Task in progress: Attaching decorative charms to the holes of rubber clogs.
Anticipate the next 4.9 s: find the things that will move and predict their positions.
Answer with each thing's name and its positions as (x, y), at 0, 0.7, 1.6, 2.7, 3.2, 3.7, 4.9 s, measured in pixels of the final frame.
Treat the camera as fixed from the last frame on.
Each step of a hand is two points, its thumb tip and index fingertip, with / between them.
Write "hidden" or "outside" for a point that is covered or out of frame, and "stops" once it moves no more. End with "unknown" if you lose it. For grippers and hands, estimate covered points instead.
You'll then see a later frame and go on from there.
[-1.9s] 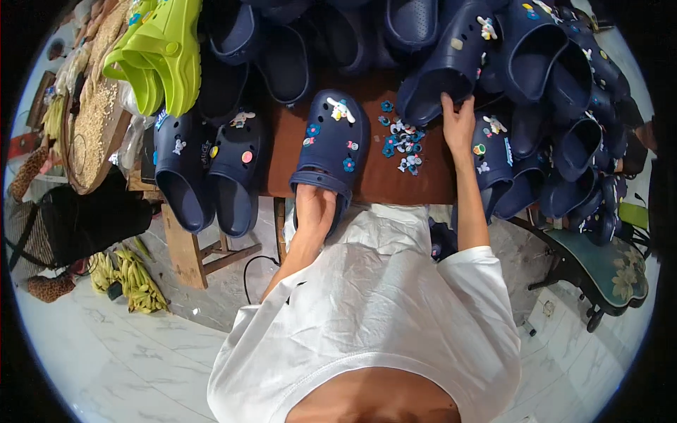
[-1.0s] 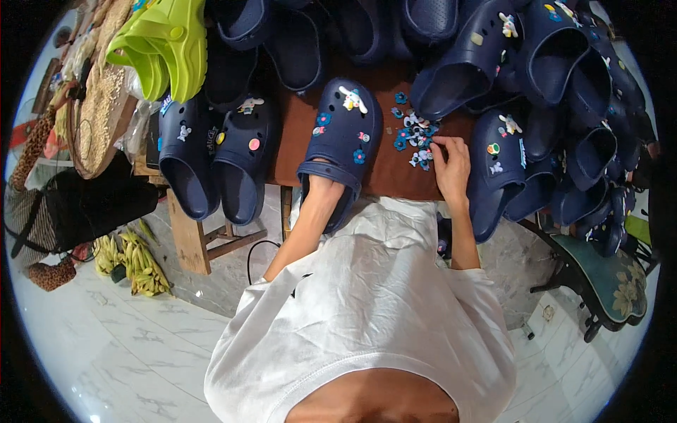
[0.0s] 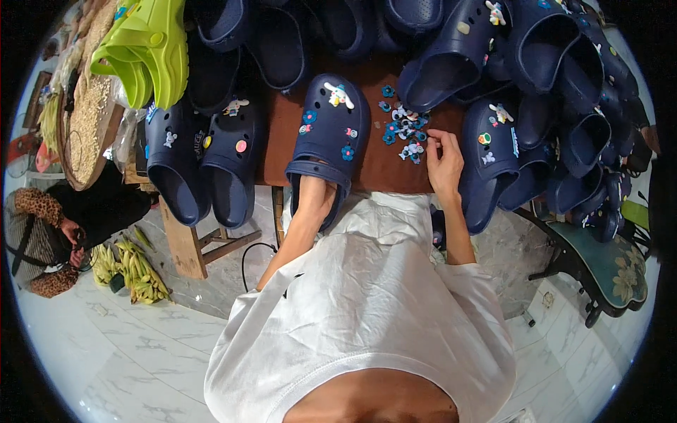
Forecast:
navy clog with white bunny and blue flower charms: (328, 140) (328, 140) (329, 141) (334, 164) (342, 168) (340, 161) (338, 156)
lollipop charm with pink bow: hidden hidden (431, 125) (358, 126) (356, 133) (344, 122) (335, 119)
left hand: (321, 151)/(327, 139) (322, 147)/(324, 136) (329, 118)/(336, 105) (357, 151)/(359, 135) (353, 152)/(359, 138) (339, 138)/(347, 125) (335, 135)/(345, 124)
right hand: (431, 140)/(431, 133) (428, 143)/(430, 138) (428, 127)/(436, 120) (366, 143)/(358, 133) (369, 150)/(359, 138) (385, 133)/(388, 115) (404, 123)/(399, 109)

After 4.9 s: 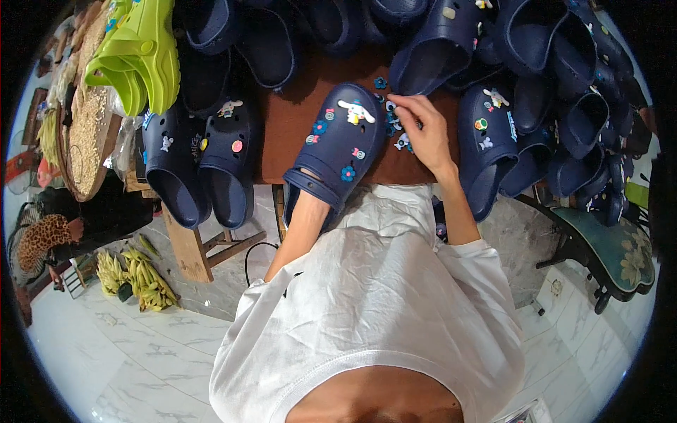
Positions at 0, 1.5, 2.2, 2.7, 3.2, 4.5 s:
left hand: (329, 130)/(339, 119) (317, 139)/(328, 127) (321, 141)/(331, 129) (313, 144)/(325, 132) unknown
right hand: (397, 113)/(392, 99) (362, 132)/(365, 126) (362, 131)/(367, 129) (354, 168)/(358, 157) (351, 175)/(349, 159) (403, 138)/(406, 133)

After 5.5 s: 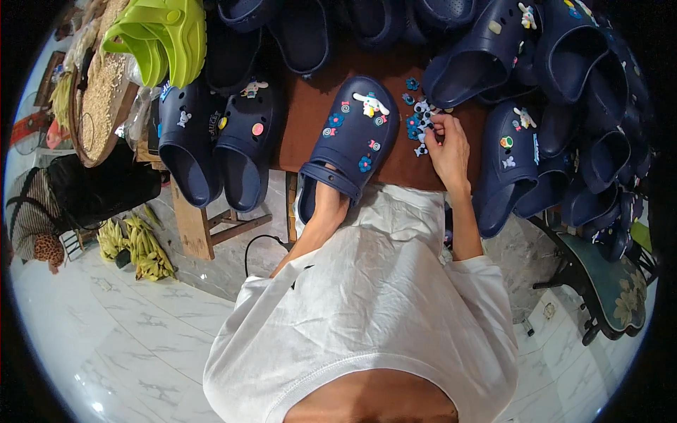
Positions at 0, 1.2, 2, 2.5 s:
small pale blue character charm: hidden (376, 156) (371, 155) (446, 133)
right hand: (430, 131)/(435, 121) (378, 162)/(380, 147) (371, 159)/(371, 147) (442, 135)/(447, 133)

